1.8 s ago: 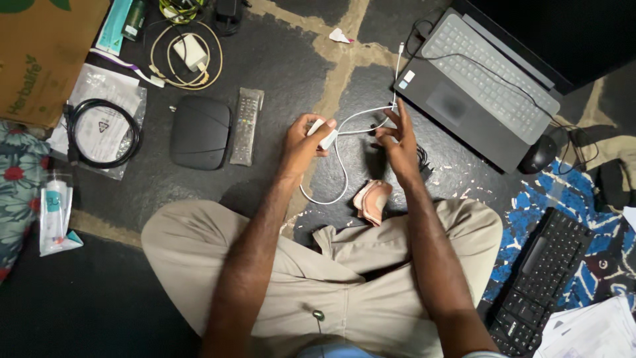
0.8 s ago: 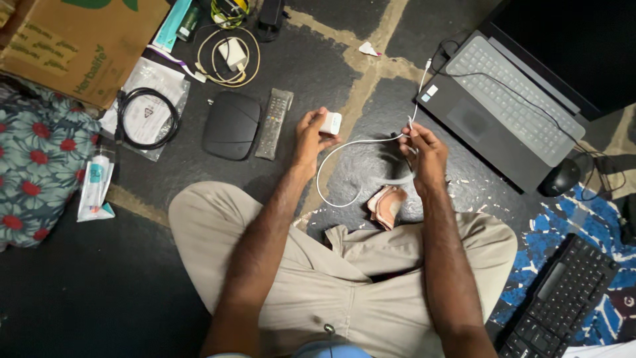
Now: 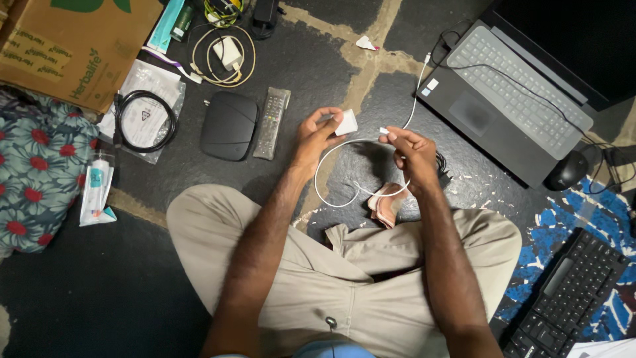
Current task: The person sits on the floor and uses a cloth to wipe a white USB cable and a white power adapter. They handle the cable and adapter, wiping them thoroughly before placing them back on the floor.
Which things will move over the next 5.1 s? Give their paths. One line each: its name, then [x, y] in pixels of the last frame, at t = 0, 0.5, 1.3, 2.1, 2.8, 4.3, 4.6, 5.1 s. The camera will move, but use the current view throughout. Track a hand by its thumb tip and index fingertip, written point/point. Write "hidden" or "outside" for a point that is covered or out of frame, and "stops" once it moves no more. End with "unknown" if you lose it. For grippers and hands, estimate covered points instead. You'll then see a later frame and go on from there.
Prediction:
white power adapter: [345, 122] [346, 127] [353, 135] [353, 138] [355, 136] [357, 130] [352, 122] [378, 129]
white USB cable: [333, 164] [345, 179] [349, 181] [350, 180] [351, 181] [349, 176] [342, 171] [344, 176]
left hand: [338, 117]/[340, 114] [339, 115]/[350, 119] [349, 125]/[355, 125] [354, 131]/[353, 127] [356, 130]/[355, 126] [358, 134]/[357, 116] [351, 126]/[351, 110] [360, 132]/[359, 109]
right hand: [392, 136]/[388, 130] [383, 137]/[383, 132] [374, 142]/[376, 138] [372, 145]/[374, 139] [373, 145]/[375, 139] [374, 141]/[383, 121] [363, 148]/[397, 105] [369, 142]/[383, 120]

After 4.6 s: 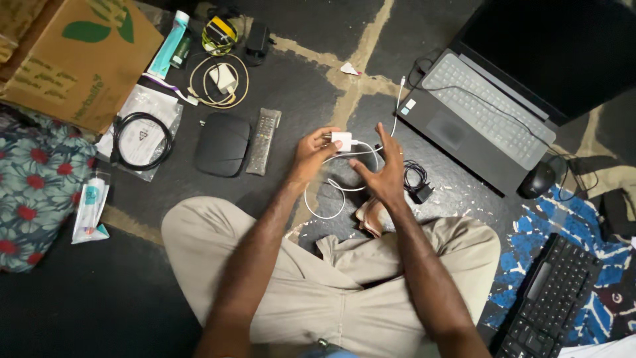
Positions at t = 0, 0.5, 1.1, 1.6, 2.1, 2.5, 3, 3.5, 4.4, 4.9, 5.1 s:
white power adapter: [341, 141] [364, 148] [410, 136] [410, 136] [428, 131] [423, 133] [370, 143] [358, 149] [366, 153] stops
white USB cable: [333, 186] [335, 190] [344, 198] [331, 192] [315, 166] [305, 170] [302, 158] [314, 163] [361, 195] stops
left hand: [340, 145]/[340, 130] [348, 150]/[347, 130] [329, 167]/[342, 160] [331, 154]/[334, 146] [267, 119]/[262, 107] [256, 115]/[252, 108] [261, 113]/[259, 107] [300, 123]/[304, 115] [344, 198]/[352, 195] [360, 180]/[365, 164] [358, 162]/[371, 136]
right hand: [352, 165]/[381, 125] [357, 159]/[369, 139] [424, 137]/[391, 138] [424, 137]/[392, 137] [443, 134]/[414, 128] [432, 135]/[414, 137] [364, 152]/[376, 140] [358, 152]/[372, 136] [457, 130]/[447, 122] [481, 142]/[437, 125] [460, 141]/[409, 151]

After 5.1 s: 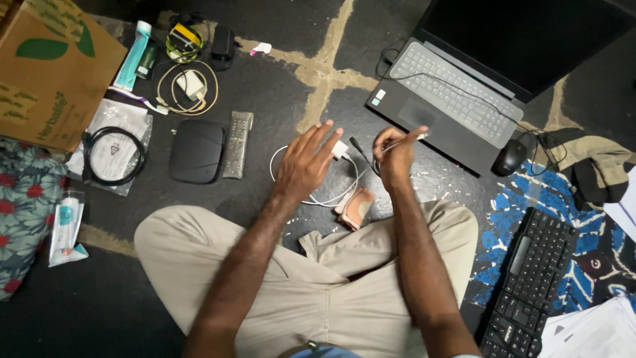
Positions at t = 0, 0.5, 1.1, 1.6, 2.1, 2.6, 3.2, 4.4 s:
white USB cable: [336, 194] [320, 198] [318, 196] [316, 192] [315, 179] [324, 177] [328, 180] [312, 170]
left hand: [330, 158]/[337, 131] [343, 168]/[345, 137] [343, 170]/[332, 163] [332, 166]/[328, 165] [305, 142]/[305, 137] [321, 160]/[327, 144] [324, 163]/[328, 157] [342, 172]/[343, 180]
right hand: [424, 129]/[379, 143] [327, 178]/[340, 164] [341, 166]/[342, 160] [331, 166]/[335, 146] [349, 142]/[352, 132] [358, 135]/[361, 130] [355, 138]/[356, 134] [343, 146]/[341, 140]

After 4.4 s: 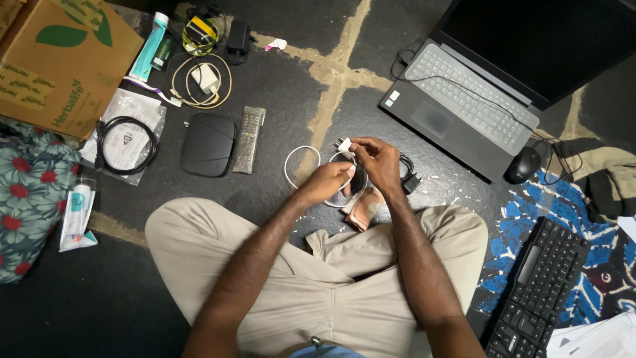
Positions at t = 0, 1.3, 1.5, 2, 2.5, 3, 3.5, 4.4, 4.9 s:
white USB cable: [323, 169] [290, 171] [288, 161] [341, 171] [333, 132] [333, 144] [315, 150] [308, 142] [315, 147]
left hand: [353, 173]/[354, 180] [263, 118]/[290, 110] [267, 124]/[295, 120] [349, 197]/[360, 191] [334, 159]/[341, 140] [325, 138]/[333, 122] [306, 128]/[318, 114] [292, 127]/[306, 127] [300, 133]/[322, 135]
right hand: [355, 147]/[353, 140] [309, 195]/[308, 195] [320, 179]/[320, 177] [358, 145]/[364, 136] [366, 138]/[362, 139] [350, 156]/[337, 154] [324, 178]/[315, 181] [327, 183]/[325, 183] [332, 171]/[333, 144]

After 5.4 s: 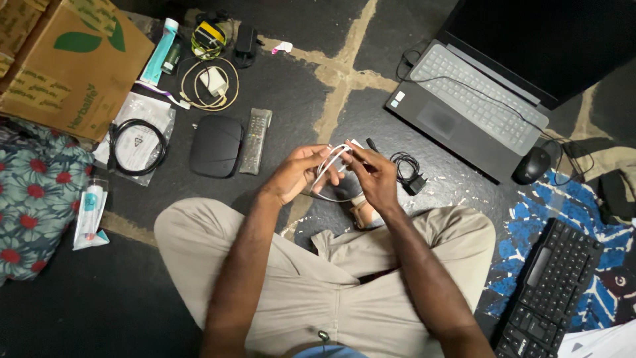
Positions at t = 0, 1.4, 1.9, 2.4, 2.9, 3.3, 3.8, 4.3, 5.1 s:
white USB cable: [333, 164] [327, 180] [316, 160] [323, 154] [328, 153] [331, 151] [328, 151] [313, 146] [323, 177]
left hand: [325, 150]/[341, 158] [340, 165]/[349, 179] [320, 136]/[330, 148] [324, 136]/[331, 148] [334, 143]/[344, 146] [338, 150]/[345, 142] [332, 145]/[341, 145] [313, 131]/[323, 122] [316, 185]/[334, 187]
right hand: [350, 161]/[348, 144] [352, 167]/[342, 150] [342, 163]/[347, 152] [325, 171]/[328, 159] [329, 169]/[330, 160] [332, 168]/[331, 158] [329, 170]/[332, 162] [315, 186]/[313, 173] [348, 163]/[344, 159]

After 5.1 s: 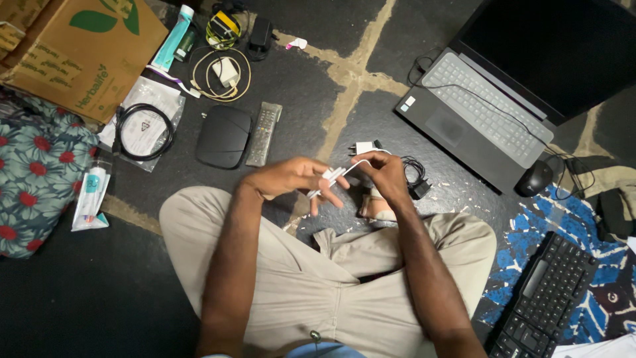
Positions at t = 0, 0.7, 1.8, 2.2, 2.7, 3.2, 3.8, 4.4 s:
white USB cable: [334, 176] [337, 151] [354, 156] [353, 155] [354, 154] [351, 148] [350, 147] [345, 150]
left hand: [330, 184]/[346, 187] [346, 175]/[346, 167] [353, 180]/[367, 172] [355, 179]/[366, 173] [356, 175]/[367, 173] [362, 173]/[364, 163] [359, 161]/[364, 151] [346, 145]/[361, 145]
right hand: [358, 164]/[355, 160] [365, 160]/[364, 156] [374, 158]/[367, 167] [370, 161]/[363, 163] [372, 158]/[362, 159] [371, 160]/[360, 157] [369, 161]/[364, 146] [358, 169]/[359, 160]

